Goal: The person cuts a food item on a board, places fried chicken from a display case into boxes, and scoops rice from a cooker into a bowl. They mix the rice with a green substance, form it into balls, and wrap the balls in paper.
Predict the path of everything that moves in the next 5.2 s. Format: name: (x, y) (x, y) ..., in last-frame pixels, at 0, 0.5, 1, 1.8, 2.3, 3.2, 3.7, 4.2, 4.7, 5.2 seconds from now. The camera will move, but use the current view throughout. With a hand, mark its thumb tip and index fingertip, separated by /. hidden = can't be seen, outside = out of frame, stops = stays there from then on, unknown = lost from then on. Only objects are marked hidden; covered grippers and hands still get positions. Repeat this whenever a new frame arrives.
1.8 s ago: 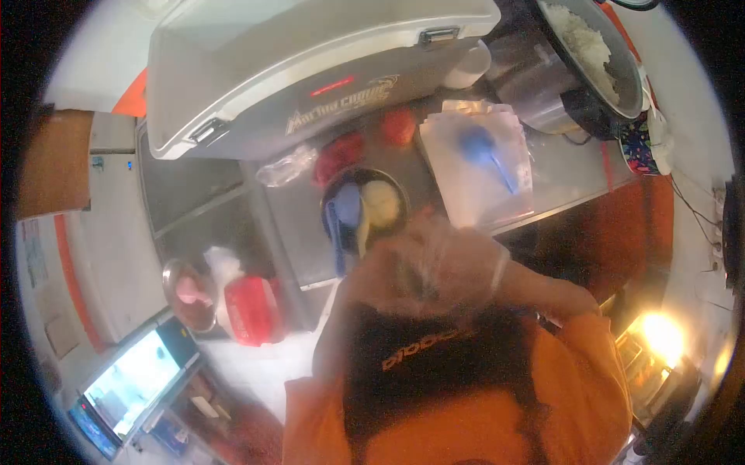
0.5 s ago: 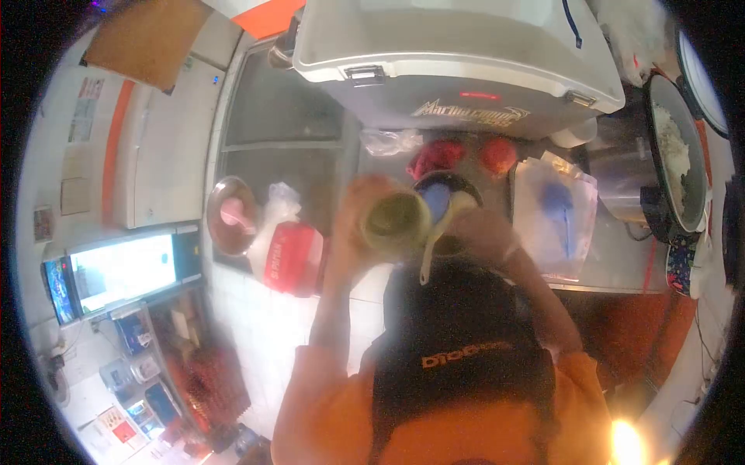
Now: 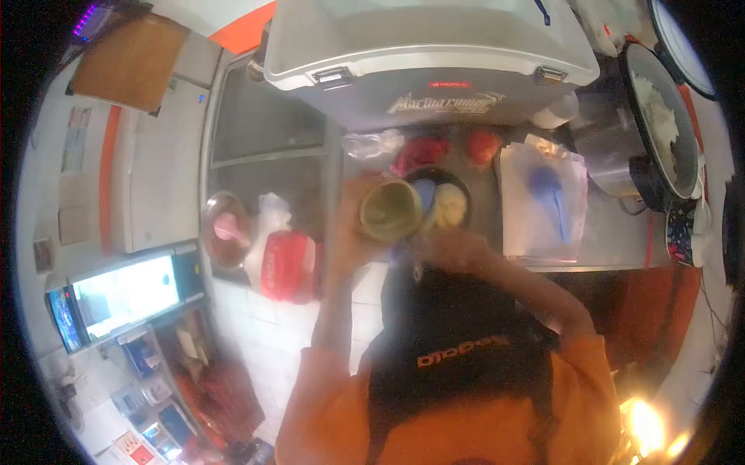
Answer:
small plastic tub of green seasoning: (390, 210) (393, 206) (455, 212) (476, 213) (481, 214) (364, 197) (371, 173) stops
white rice paddle: (442, 213) (464, 213) (501, 205) (510, 201) (513, 200) (478, 209) (444, 218) (437, 219) (431, 219) (447, 217)
left hand: (400, 227)/(365, 176) (411, 223)/(379, 182) (444, 230)/(457, 182) (453, 238)/(453, 199) (454, 242)/(459, 202) (376, 218)/(344, 198) (434, 175)/(436, 146) (489, 207)/(491, 191) (379, 188)/(360, 146) (397, 225)/(374, 194)
right hand: (427, 257)/(421, 249) (486, 219)/(484, 212) (528, 207)/(526, 205) (547, 194)/(542, 193) (551, 197)/(547, 191) (507, 221)/(509, 201) (459, 258)/(453, 245) (467, 272)/(457, 254) (474, 250)/(466, 241) (473, 237)/(481, 240)

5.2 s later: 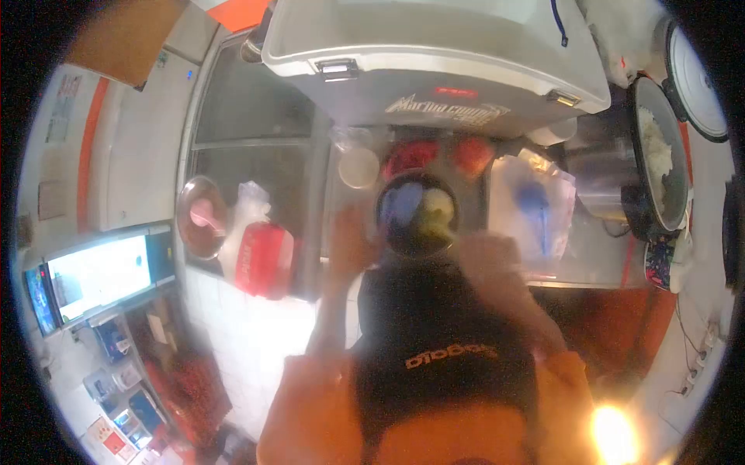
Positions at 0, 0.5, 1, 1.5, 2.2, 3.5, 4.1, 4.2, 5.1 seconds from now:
white rice paddle: (438, 228) (432, 222) (427, 222) (431, 223) (429, 235) (448, 221) (451, 211) (437, 219) (449, 193)
blue plastic rice mold scoop: (404, 203) (395, 201) (375, 187) (384, 195) (389, 190) (409, 197) (401, 180) (399, 179) (405, 188)
left hand: (382, 229)/(361, 195) (371, 240)/(366, 232) (384, 234)/(372, 220) (392, 243)/(378, 226) (406, 236)/(389, 218) (412, 233)/(405, 232) (412, 216)/(397, 219) (411, 216)/(396, 216) (405, 227)/(398, 226)
right hand: (462, 250)/(468, 253) (466, 225)/(472, 224) (446, 236)/(457, 241) (450, 237)/(460, 243) (447, 246)/(457, 254) (455, 234)/(459, 231) (467, 216)/(472, 221) (457, 226)/(460, 229) (459, 224)/(467, 223)

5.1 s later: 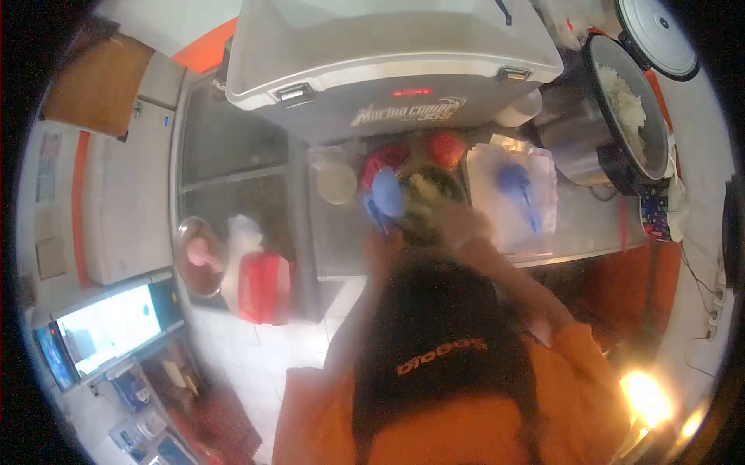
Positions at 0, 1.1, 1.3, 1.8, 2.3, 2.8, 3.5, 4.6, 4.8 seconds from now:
white rice paddle: (426, 192) (425, 211) (434, 203) (426, 204) (423, 209) (430, 188) (415, 199) (435, 203) (426, 214)
right hand: (442, 220)/(450, 217) (439, 230)/(440, 223) (447, 209)/(450, 202) (440, 215)/(451, 204) (444, 218)/(449, 218) (437, 209)/(447, 209) (433, 215)/(437, 215) (448, 219)/(453, 204) (443, 222)/(443, 211)

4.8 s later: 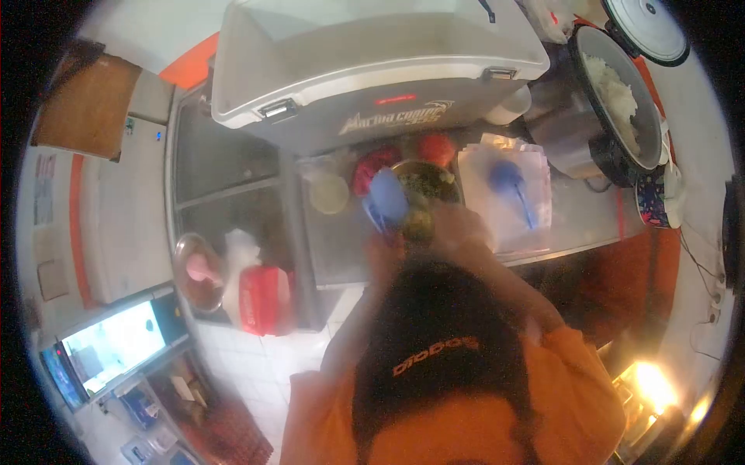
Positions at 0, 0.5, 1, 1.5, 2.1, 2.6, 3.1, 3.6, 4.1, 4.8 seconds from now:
white rice paddle: (419, 219) (418, 218) (416, 204) (406, 237) (439, 207) (436, 246) (445, 227) (448, 230) (471, 211) (521, 213)
blue plastic rice mold scoop: (387, 199) (381, 195) (381, 188) (380, 185) (398, 229) (410, 253) (410, 230) (413, 229) (435, 231) (560, 202)
blue plastic rice mold scoop: (505, 178) (505, 178) (505, 178) (505, 178) (505, 178) (505, 178) (505, 178) (505, 178) (505, 178) (571, 196)
green rice ball: hidden hidden hidden hidden hidden hidden hidden hidden (428, 227) (547, 199)
left hand: (397, 234)/(385, 232) (395, 229)/(382, 224) (376, 216)/(367, 209) (382, 213)/(368, 199) (377, 262)/(369, 236) (393, 283)/(383, 258) (405, 253)/(407, 252) (410, 251)/(413, 247) (421, 271)/(428, 263) (537, 231)/(538, 246)
right hand: (436, 226)/(436, 215) (432, 221)/(441, 210) (436, 205)/(440, 203) (429, 236)/(426, 230) (453, 227)/(451, 222) (439, 277)/(435, 265) (452, 264)/(454, 251) (438, 263)/(437, 254) (473, 203)/(473, 199) (584, 208)/(587, 200)

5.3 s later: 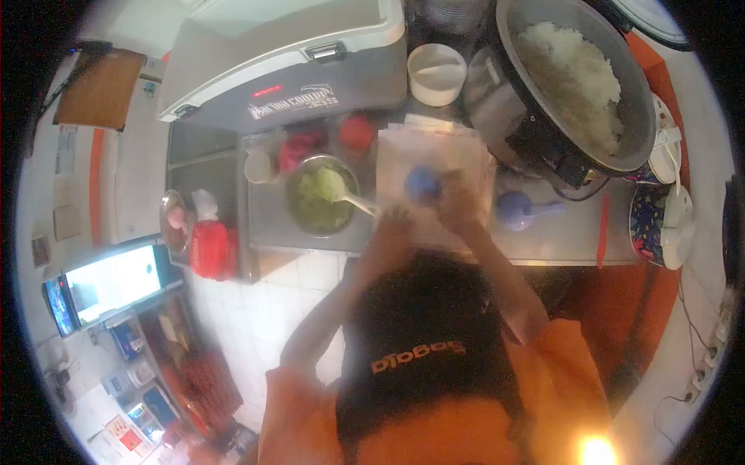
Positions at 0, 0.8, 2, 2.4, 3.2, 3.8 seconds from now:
blue plastic rice mold scoop: (424, 185) (307, 194) (315, 192) stops
sheet of white wrapping paper: (433, 189) (433, 189) (433, 189) (432, 197) stops
left hand: (414, 244)/(413, 221) (393, 238)/(396, 225) (374, 157)/(366, 125) (349, 150)/(343, 134) (406, 229)/(406, 217) (418, 229)/(428, 217)
right hand: (426, 191)/(440, 171) (308, 201)/(308, 192) (426, 210)/(414, 191) (455, 250)/(447, 239) (456, 222)/(458, 216) (461, 204)/(463, 199)

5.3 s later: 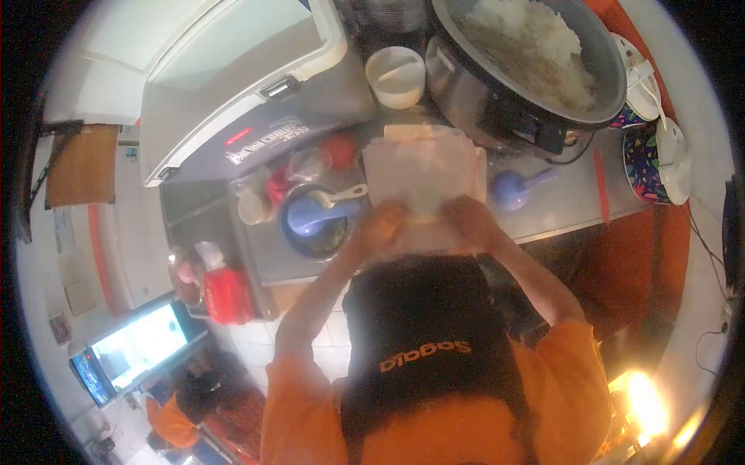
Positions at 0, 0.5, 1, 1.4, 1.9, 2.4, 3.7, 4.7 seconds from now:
white rice paddle: (335, 196) (335, 196) (335, 196) (335, 196) (335, 196) (344, 224) (347, 213) (335, 230)
blue plastic rice mold scoop: (309, 216) (309, 216) (309, 216) (304, 219) (317, 219) (288, 208) (302, 230) (333, 236)
green rice ball: (423, 209) (424, 193) (390, 275) (279, 251) stops
sheet of white wrapping paper: (424, 205) (424, 195) (393, 271) (279, 251) stops
left hand: (398, 224)/(405, 212) (406, 208)/(403, 202) (369, 279)/(379, 253) (284, 248)/(261, 250) (308, 238)/(319, 246) (281, 234)/(262, 230) (268, 256)/(262, 240) (323, 264)/(321, 262)
right hand: (450, 221)/(445, 210) (447, 202)/(442, 196) (391, 276)/(377, 255) (331, 225)/(318, 199) (307, 261)/(310, 238) (327, 235)/(341, 223) (346, 219)/(350, 216) (326, 269)/(332, 269)

